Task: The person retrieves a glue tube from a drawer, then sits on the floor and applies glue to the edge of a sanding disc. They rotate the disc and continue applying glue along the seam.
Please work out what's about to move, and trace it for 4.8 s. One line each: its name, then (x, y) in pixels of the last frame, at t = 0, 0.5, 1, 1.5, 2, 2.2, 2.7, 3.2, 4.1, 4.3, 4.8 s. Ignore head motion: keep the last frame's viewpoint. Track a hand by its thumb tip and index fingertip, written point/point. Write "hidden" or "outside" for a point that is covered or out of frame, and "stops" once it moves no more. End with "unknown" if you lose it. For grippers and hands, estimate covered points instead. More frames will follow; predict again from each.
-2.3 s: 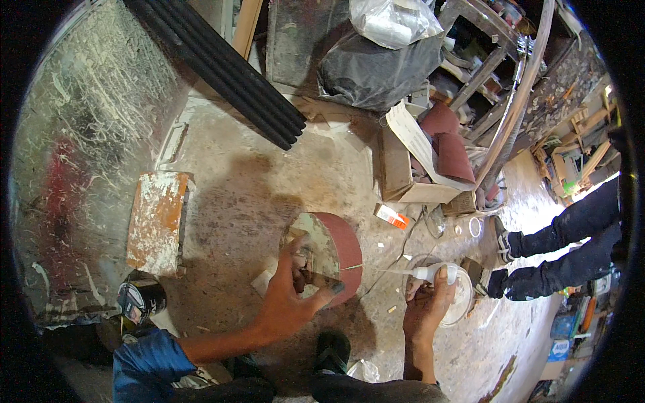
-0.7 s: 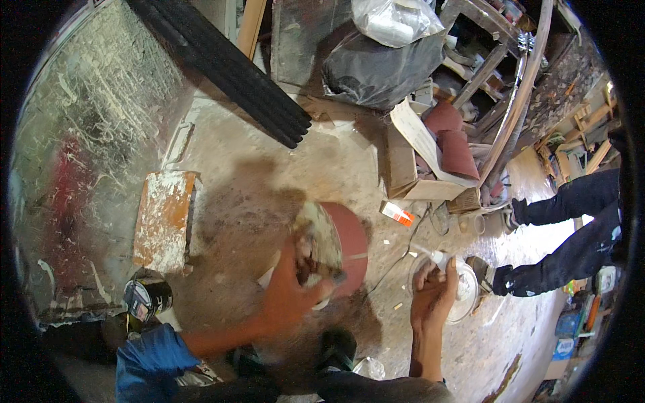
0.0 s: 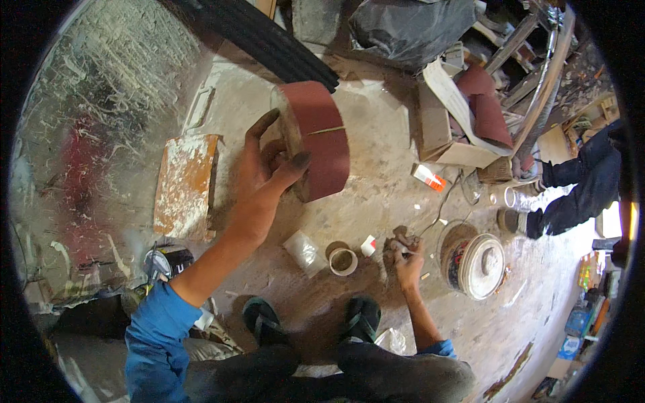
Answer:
red sandpaper-covered sanding wheel: (312, 141) (315, 141) (321, 147) (326, 148) (323, 152) (320, 157) (327, 228) (335, 240) (345, 250) stops
left hand: (303, 161)/(277, 117) (307, 159)/(279, 116) (313, 166)/(285, 121) (320, 164)/(294, 122) (319, 167)/(292, 128) (319, 171)/(293, 134) (330, 255)/(311, 210) (335, 272)/(320, 223) (343, 279)/(334, 228) stops
right hand: (397, 249)/(409, 238) (390, 273)/(400, 261) (355, 264)/(359, 255) (361, 265)/(362, 256) (355, 267)/(352, 259) (354, 265)/(352, 259) (357, 265)/(354, 257) (367, 270)/(369, 265) (370, 273)/(370, 270) stops

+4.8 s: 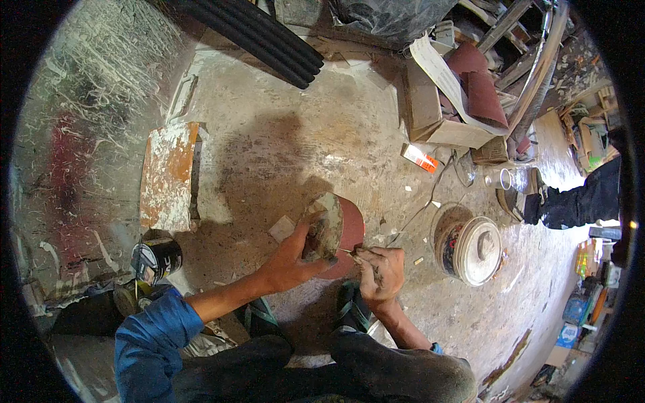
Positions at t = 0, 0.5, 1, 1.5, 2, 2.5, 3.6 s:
red sandpaper-covered sanding wheel: (333, 235) (334, 236) (339, 236) (339, 236) (337, 235) (336, 230) (317, 230)

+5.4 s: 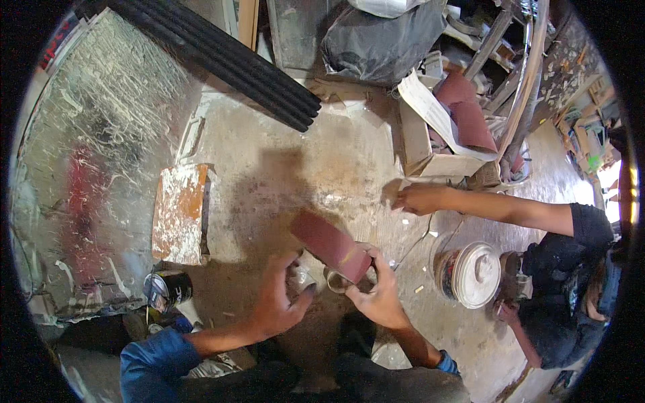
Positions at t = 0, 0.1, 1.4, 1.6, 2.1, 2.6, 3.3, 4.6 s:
red sandpaper-covered sanding wheel: (331, 247) (330, 247) (311, 325) (315, 315) (334, 310) (341, 319) (321, 263) (334, 252)
white glue bottle with thin nozzle: hidden hidden hidden hidden hidden hidden (393, 268) (425, 285)
left hand: (323, 295)/(304, 250) (311, 293)/(297, 253) (297, 307)/(309, 293) (308, 293)/(317, 279) (318, 299)/(331, 289) (325, 306)/(336, 289) (307, 274)/(310, 245) (325, 280)/(318, 238)
right hand: (343, 289)/(357, 252) (350, 285)/(359, 249) (337, 317)/(317, 294) (345, 310)/(329, 283) (358, 309)/(346, 281) (356, 312)/(344, 287) (384, 266)/(392, 258) (425, 278)/(431, 276)

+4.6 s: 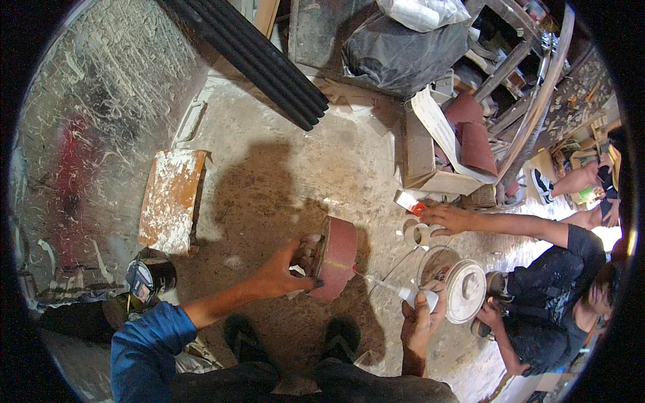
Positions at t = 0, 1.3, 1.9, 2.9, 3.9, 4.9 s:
red sandpaper-covered sanding wheel: (331, 258) (333, 263) (337, 265) (337, 259) (338, 259) (341, 241)
white glue bottle with thin nozzle: (419, 298) (417, 302) (419, 302) (423, 301) (423, 297) (399, 273)
left hand: (320, 286)/(315, 241) (329, 294)/(324, 247) (332, 299)/(327, 254) (332, 292)/(327, 243) (334, 290)/(328, 239) (326, 279)/(320, 228)
right hand: (420, 291)/(425, 290) (414, 296)/(424, 292) (418, 298)/(423, 294) (423, 295)/(432, 291) (426, 290)/(431, 290) (392, 270)/(395, 267)

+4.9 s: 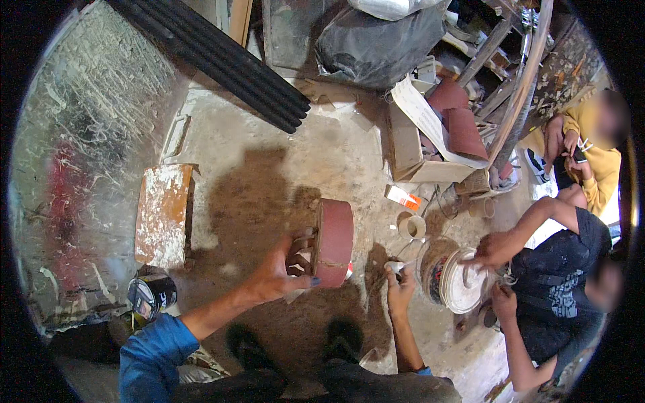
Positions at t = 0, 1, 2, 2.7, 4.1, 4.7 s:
red sandpaper-covered sanding wheel: (331, 243) (308, 240) (312, 245) (324, 243) (317, 241) (309, 229)
white glue bottle with thin nozzle: (396, 268) (392, 274) (426, 265) (413, 250) (421, 241) (421, 241)
small white cup of powder: (413, 227) (413, 227) (413, 227) (413, 227) (346, 274) (344, 276)
left hand: (318, 282)/(309, 231) (299, 266)/(288, 222) (303, 269)/(294, 226) (314, 272)/(302, 225) (308, 264)/(299, 227) (298, 250)/(287, 213)
right hand: (389, 266)/(392, 262) (378, 276)/(390, 269) (419, 256)/(427, 255) (402, 257)/(419, 247) (356, 275)/(356, 274) (349, 281)/(352, 273)

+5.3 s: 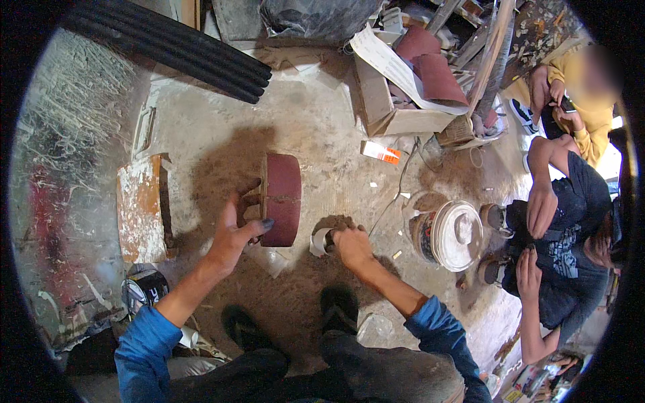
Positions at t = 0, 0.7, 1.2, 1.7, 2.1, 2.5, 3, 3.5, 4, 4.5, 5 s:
red sandpaper-covered sanding wheel: (279, 199) (302, 227) (308, 233) (318, 235) (321, 236) (320, 234) (318, 237) (312, 237) (315, 237) (318, 238) (322, 240)
left hand: (269, 223)/(257, 185) (302, 256)/(284, 213) (306, 263)/(291, 220) (311, 270)/(301, 226) (316, 274)/(309, 236) (314, 273)/(305, 224) (313, 273)/(302, 225) (311, 268)/(297, 221) (311, 268)/(297, 220) (313, 270)/(302, 222) (314, 274)/(306, 224)

